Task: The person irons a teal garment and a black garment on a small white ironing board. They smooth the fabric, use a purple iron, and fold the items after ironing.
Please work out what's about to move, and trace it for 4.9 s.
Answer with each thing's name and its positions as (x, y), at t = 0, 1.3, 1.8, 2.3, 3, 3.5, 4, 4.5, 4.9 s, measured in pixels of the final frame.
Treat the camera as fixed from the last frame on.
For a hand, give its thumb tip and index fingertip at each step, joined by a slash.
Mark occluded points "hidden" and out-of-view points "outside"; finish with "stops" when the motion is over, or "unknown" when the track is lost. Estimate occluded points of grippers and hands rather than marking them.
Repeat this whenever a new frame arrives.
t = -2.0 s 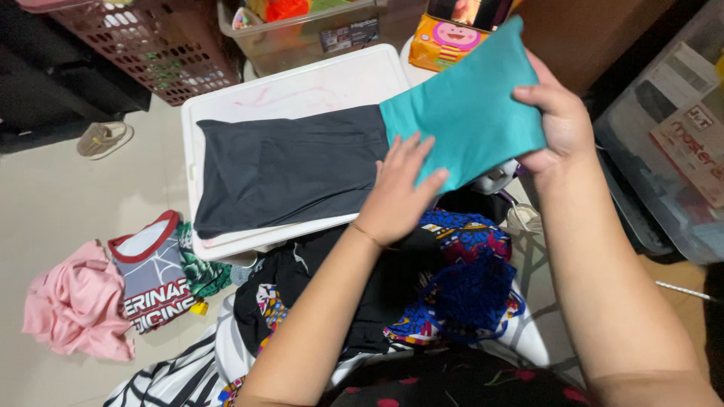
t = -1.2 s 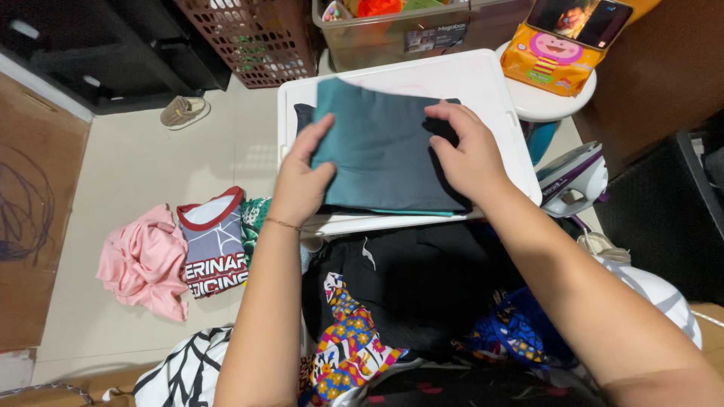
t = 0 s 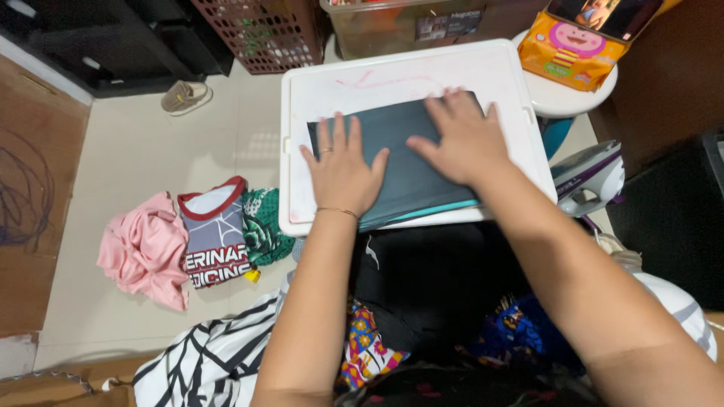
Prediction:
purple and white iron: (588, 181) (588, 181) (581, 166) (581, 168) (537, 110) (413, 122) (404, 117) (452, 176) (437, 187)
left hand: (384, 151)/(351, 117) (522, 175)/(488, 120) (606, 184)/(588, 123) (615, 186)/(600, 131) (386, 175)/(377, 149) (356, 187)/(317, 153) (344, 189)/(317, 157) (327, 196)/(319, 160) (326, 193)/(324, 158)
right hand: (413, 144)/(433, 98) (593, 153)/(617, 126) (591, 183)/(625, 160) (588, 182)/(604, 174) (535, 128)/(554, 78) (378, 120)/(397, 80) (371, 115)/(388, 70) (437, 183)/(436, 141) (418, 202)/(414, 155)

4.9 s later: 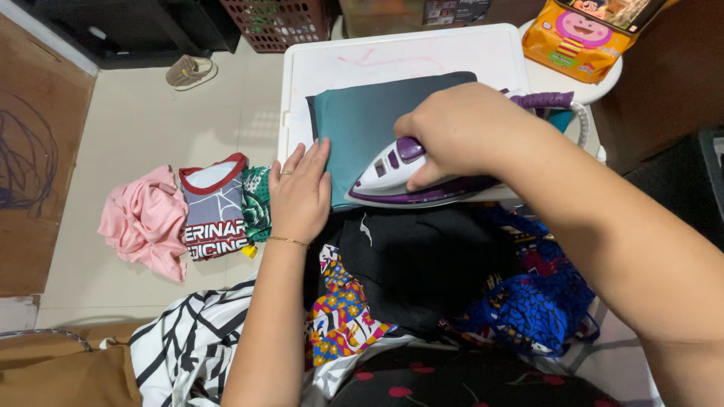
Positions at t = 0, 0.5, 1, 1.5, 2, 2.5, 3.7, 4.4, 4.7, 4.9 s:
purple and white iron: (436, 175) (505, 153) (498, 104) (510, 118) (541, 141) (389, 117) (423, 199) (651, 115) (622, 152) (606, 161)
left hand: (326, 178)/(325, 142) (364, 163)/(359, 129) (410, 130)/(387, 87) (407, 130)/(385, 90) (377, 136)/(355, 99) (333, 183)/(325, 175) (328, 182)/(321, 158) (475, 165)/(466, 122) (582, 186)/(582, 138) (596, 178)/(604, 135)
right hand: (416, 189)/(415, 142) (479, 139)/(508, 92) (480, 58)/(515, 22) (490, 73)/(513, 40) (529, 145)/(508, 96) (363, 116)/(346, 75) (426, 213)/(381, 175) (667, 139)/(696, 106) (635, 181)/(656, 156) (614, 183)/(628, 158)

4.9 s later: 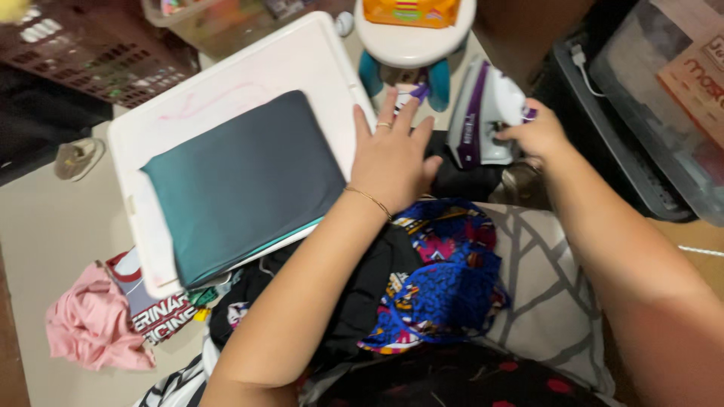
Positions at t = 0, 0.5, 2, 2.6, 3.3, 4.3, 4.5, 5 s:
teal and dark gray shirt: (247, 187) (247, 187) (249, 180) (136, 164) (203, 240) (72, 265) (83, 213) (138, 194)
purple and white iron: (489, 116) (466, 133) (457, 164) stops
left hand: (436, 165)/(428, 120) (440, 154)/(435, 124) (278, 222)/(234, 189) (108, 207)/(170, 156) (180, 265)/(149, 219) (58, 272)/(50, 242) (68, 220)/(57, 191) (150, 235)/(150, 224)
right hand: (498, 138)/(503, 110) (471, 151)/(476, 132) (291, 168)/(304, 123) (193, 223)/(117, 191) (270, 311)/(232, 306) (90, 219)/(79, 209) (94, 220)/(83, 210) (100, 221)/(82, 214)

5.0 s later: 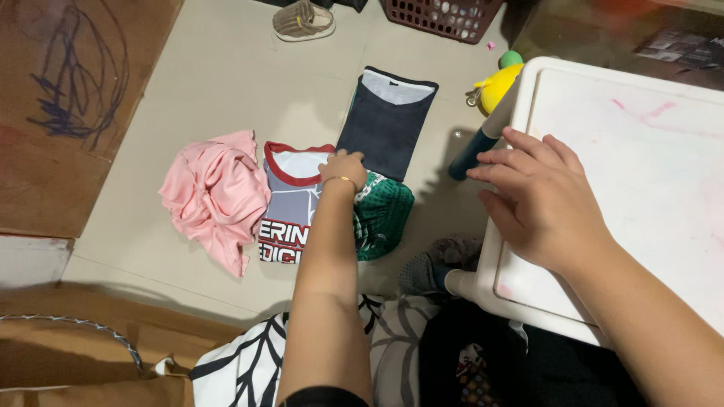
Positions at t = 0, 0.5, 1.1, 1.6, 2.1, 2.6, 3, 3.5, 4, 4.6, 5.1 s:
teal and dark gray shirt: (387, 124) (612, 338) stops
black garment with buttons: (543, 367) (543, 367) (543, 367) (543, 367) (543, 367) (538, 366) (604, 401) (567, 324) (699, 377) (683, 397) outside
left hand: (359, 169)/(361, 156) (370, 166)/(360, 159) (437, 219)/(425, 195) outside outside outside outside outside outside outside outside
right hand: (489, 201)/(473, 176) (491, 203)/(473, 181) (511, 210)/(504, 189) outside outside outside outside outside outside outside outside

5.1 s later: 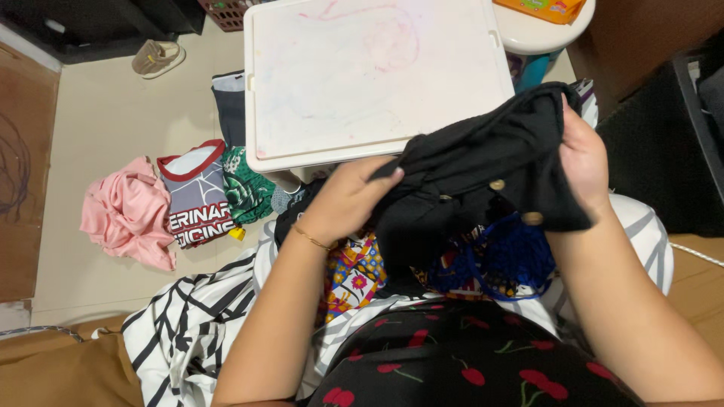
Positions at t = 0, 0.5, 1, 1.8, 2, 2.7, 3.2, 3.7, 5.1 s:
black garment with buttons: (464, 187) (411, 176) (454, 187) (444, 207) (457, 198) (424, 165) (410, 161) (408, 161) (419, 197)
left hand: (395, 171)/(400, 148) (326, 125)/(345, 93) (373, 212)/(377, 197) (399, 159)/(381, 112) (432, 200)/(425, 174) (257, 121)/(273, 125) (340, 154)/(293, 85) (382, 213)/(371, 177) (368, 185)/(373, 173)
right hand: (560, 101)/(521, 106) (472, 198)/(455, 165) (509, 126)/(478, 134) (491, 156)/(454, 136) (509, 137)/(454, 121) (541, 156)/(529, 123) (475, 196)/(484, 196) (430, 192)/(447, 187) (510, 163)/(534, 159)

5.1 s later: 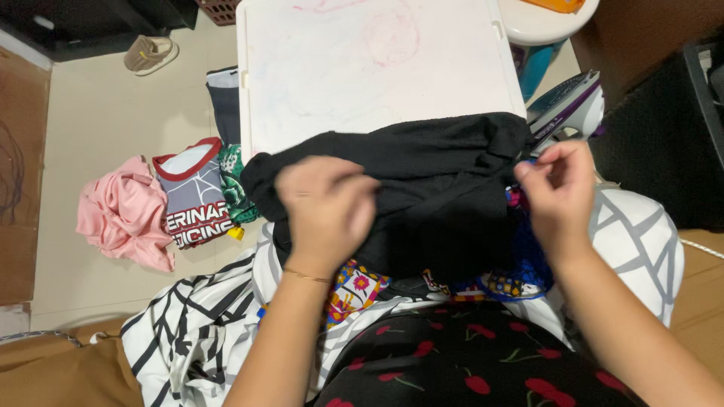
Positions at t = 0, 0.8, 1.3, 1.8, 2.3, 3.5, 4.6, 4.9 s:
black garment with buttons: (419, 198) (430, 214) (452, 225) (421, 210) (438, 194) (418, 212) (424, 219) (429, 212)
left hand: (365, 194)/(370, 182) (276, 201)/(277, 198) (435, 193)/(432, 183) (305, 86)/(330, 68) (354, 155)/(347, 138) (365, 291)/(378, 282) (332, 207)/(331, 203) (367, 206)/(354, 185)
right hand: (514, 164)/(539, 160) (559, 144)/(578, 147) (539, 136)/(513, 133) (504, 193)/(460, 186) (563, 115)/(512, 111) (487, 185)/(486, 167) (521, 149)/(515, 137) (524, 150)/(498, 122)

